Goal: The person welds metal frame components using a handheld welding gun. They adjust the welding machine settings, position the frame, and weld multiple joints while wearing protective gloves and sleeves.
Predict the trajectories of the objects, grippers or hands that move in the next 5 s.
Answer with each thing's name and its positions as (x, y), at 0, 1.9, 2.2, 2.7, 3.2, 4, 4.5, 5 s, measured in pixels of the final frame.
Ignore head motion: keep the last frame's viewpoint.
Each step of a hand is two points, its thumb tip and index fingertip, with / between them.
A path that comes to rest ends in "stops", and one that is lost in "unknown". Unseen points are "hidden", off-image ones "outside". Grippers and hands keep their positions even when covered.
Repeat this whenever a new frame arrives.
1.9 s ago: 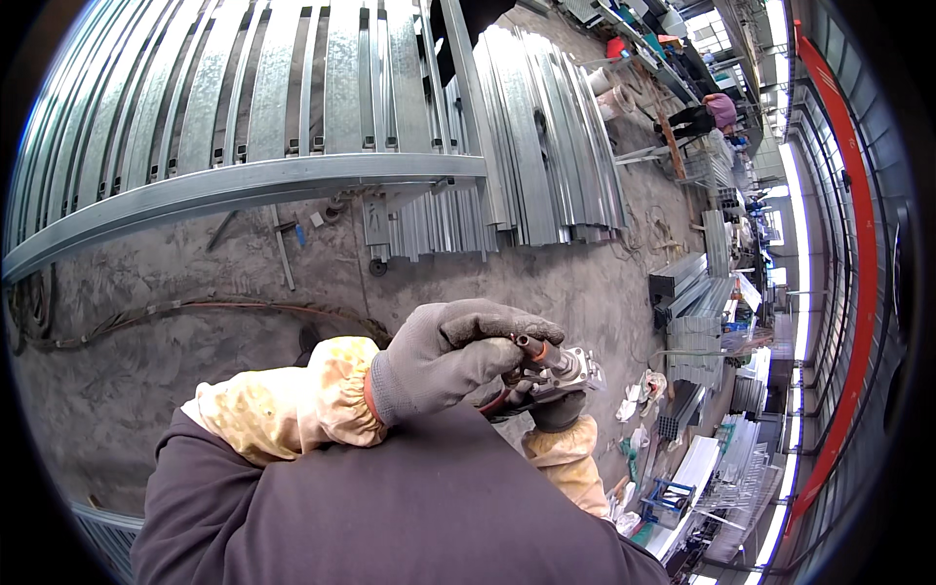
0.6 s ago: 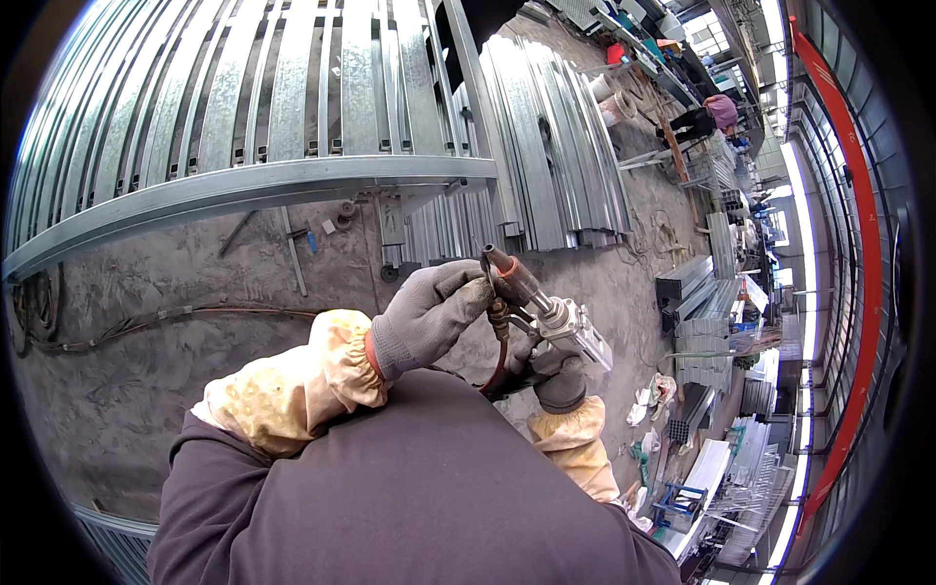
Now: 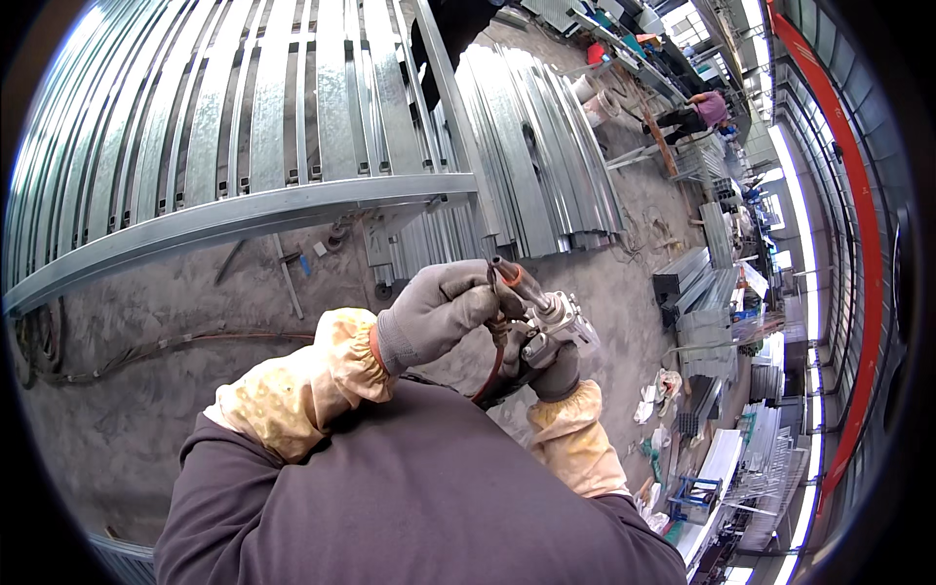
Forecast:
silver handheld laser welding gun: (553, 322) (435, 303) (437, 303) (427, 312) (424, 311) (423, 309) (431, 317) (422, 317)
left hand: (494, 301)/(519, 287) (476, 349)/(463, 335) (472, 339)/(456, 326) (463, 357)/(450, 339) (460, 350)/(451, 345) (464, 348)/(448, 334) (472, 352)/(455, 333) (466, 356)/(453, 334)
right hand: (569, 323)/(521, 314) (442, 320)/(431, 285) (436, 317)/(427, 287) (422, 327)/(421, 291) (417, 325)/(416, 285) (419, 317)/(416, 281) (427, 330)/(423, 290) (419, 325)/(419, 284)

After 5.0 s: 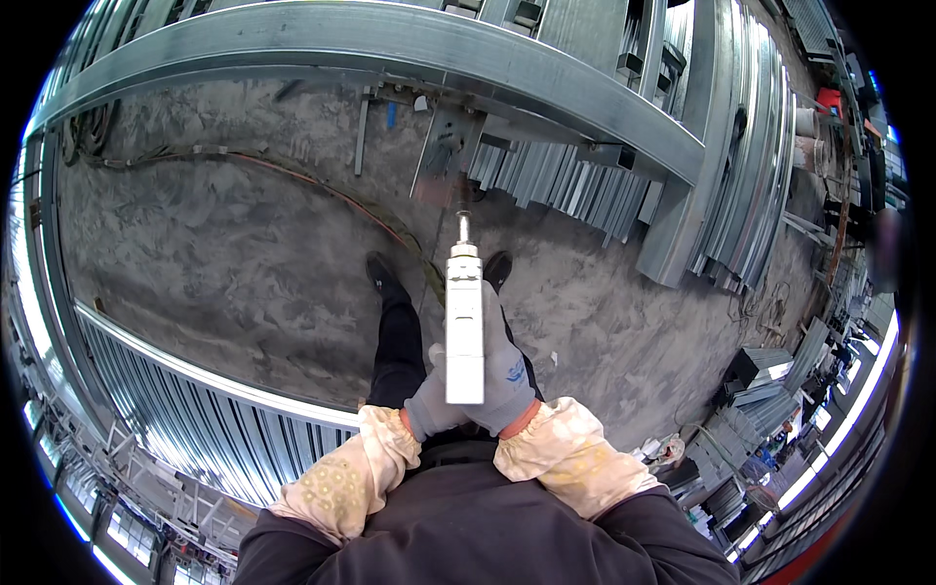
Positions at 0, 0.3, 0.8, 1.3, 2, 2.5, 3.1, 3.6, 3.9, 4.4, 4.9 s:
silver handheld laser welding gun: (464, 319) (439, 315) (484, 310) (479, 313) (645, 245) (633, 240) (577, 254) (480, 303) (476, 303) (468, 300) (469, 296)
left hand: (492, 397)/(497, 357) (480, 401)/(472, 347) (494, 389)/(494, 357) (497, 386)/(491, 364) (551, 431)/(550, 388) (523, 437)/(511, 401) (495, 432)/(488, 409) (485, 397)/(468, 354) (482, 395)/(471, 359) stops
right hand: (438, 352)/(483, 281) (421, 350)/(468, 285) (458, 348)/(489, 288) (454, 350)/(488, 287) (713, 279)/(626, 262) (689, 265)/(625, 250) (621, 295)/(529, 287) (449, 336)/(483, 287) (440, 335)/(484, 283) (430, 334)/(480, 278) (432, 333)/(481, 277)

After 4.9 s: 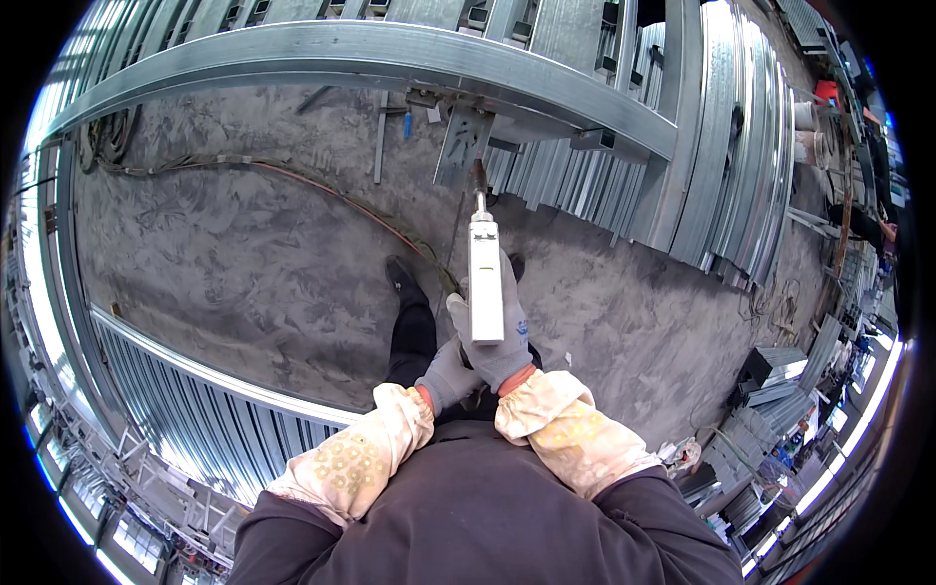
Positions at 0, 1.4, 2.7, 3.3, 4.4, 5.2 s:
silver handheld laser welding gun: (484, 275) (505, 285) (488, 280) (629, 418) outside outside
left hand: (494, 370)/(485, 339) (502, 381)/(490, 346) (494, 379)/(482, 349) (424, 287)/(448, 221) outside outside
right hand: (452, 302)/(494, 251) (477, 305)/(520, 251) (457, 308)/(500, 253) (625, 502)/(581, 389) (606, 569)/(589, 478) outside/(559, 537)

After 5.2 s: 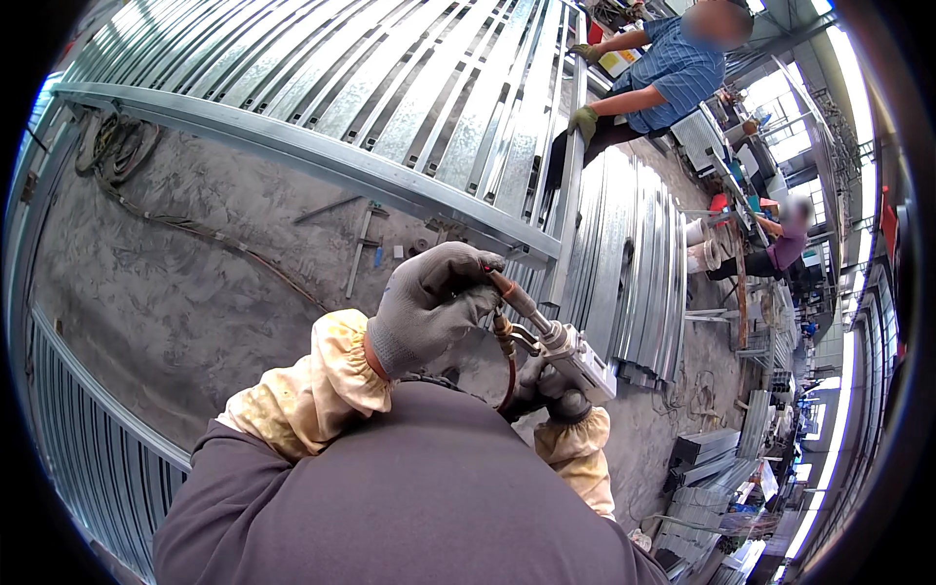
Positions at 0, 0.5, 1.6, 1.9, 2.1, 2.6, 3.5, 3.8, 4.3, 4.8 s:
silver handheld laser welding gun: (567, 357) (560, 341) (557, 327) (534, 318) (503, 328) (475, 334) (466, 339) (467, 336) (464, 340) (499, 342)
left hand: (488, 296)/(497, 264) (479, 263)/(487, 239) (504, 253)/(501, 233) (481, 289)/(466, 276) (497, 383)/(487, 363) (495, 392)/(475, 379) (486, 395)/(469, 387) (488, 395)/(470, 383) (487, 398)/(469, 386) (507, 402)/(488, 384)
right hand: (576, 408)/(544, 348) (564, 387)/(540, 365) (533, 359)/(526, 326) (523, 341)/(523, 305) (497, 334)/(497, 320) (467, 341)/(478, 314) (455, 347)/(472, 315) (457, 342)/(470, 312) (454, 345)/(470, 316) (489, 351)/(493, 324)

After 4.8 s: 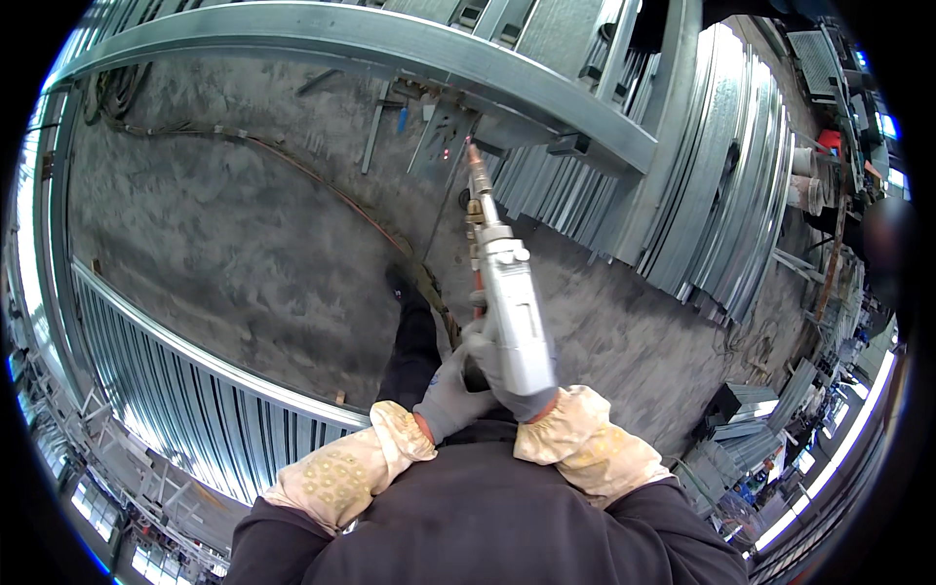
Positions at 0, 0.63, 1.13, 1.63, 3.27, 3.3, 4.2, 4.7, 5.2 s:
silver handheld laser welding gun: (510, 300) (885, 378) hidden hidden outside outside outside outside outside
left hand: (506, 392)/(489, 350) (698, 416)/(716, 379) (836, 469)/(868, 412) unknown

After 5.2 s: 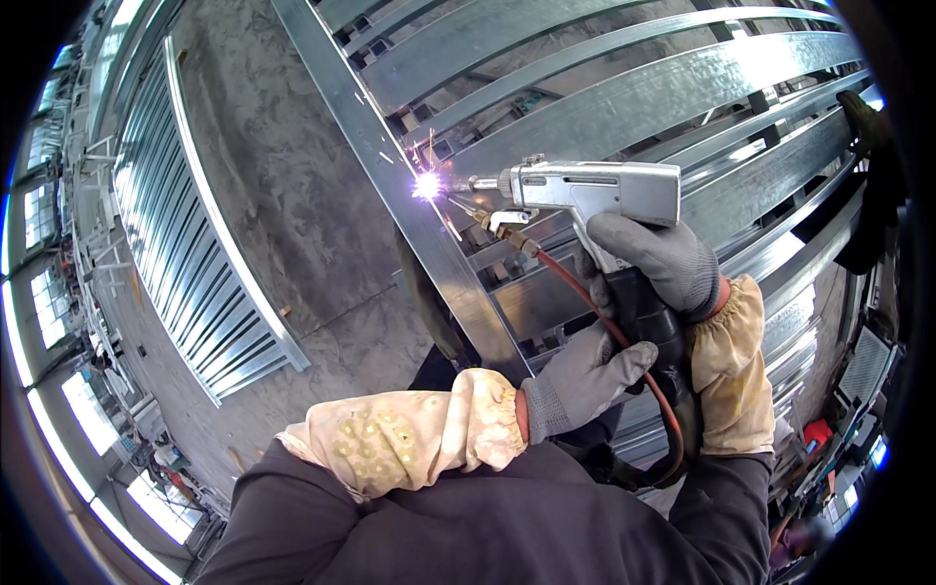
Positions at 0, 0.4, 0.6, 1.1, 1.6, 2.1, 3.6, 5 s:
silver handheld laser welding gun: (595, 219) (596, 225) (596, 227) (598, 233) (600, 233) (598, 232) (576, 250) (579, 205)
left hand: (652, 348)/(650, 344) (651, 354)/(649, 352) (652, 355)/(651, 353) (654, 356)/(650, 362) (657, 363)/(646, 378) (652, 363)/(650, 369) (641, 389)/(653, 366) (676, 369)/(687, 325)
right hand: (595, 225)/(581, 235) (597, 232)/(579, 233) (597, 234)/(576, 230) (598, 243)/(576, 235) (600, 248)/(580, 246) (596, 257)/(579, 247) (565, 308)/(551, 253) (561, 257)/(564, 234)

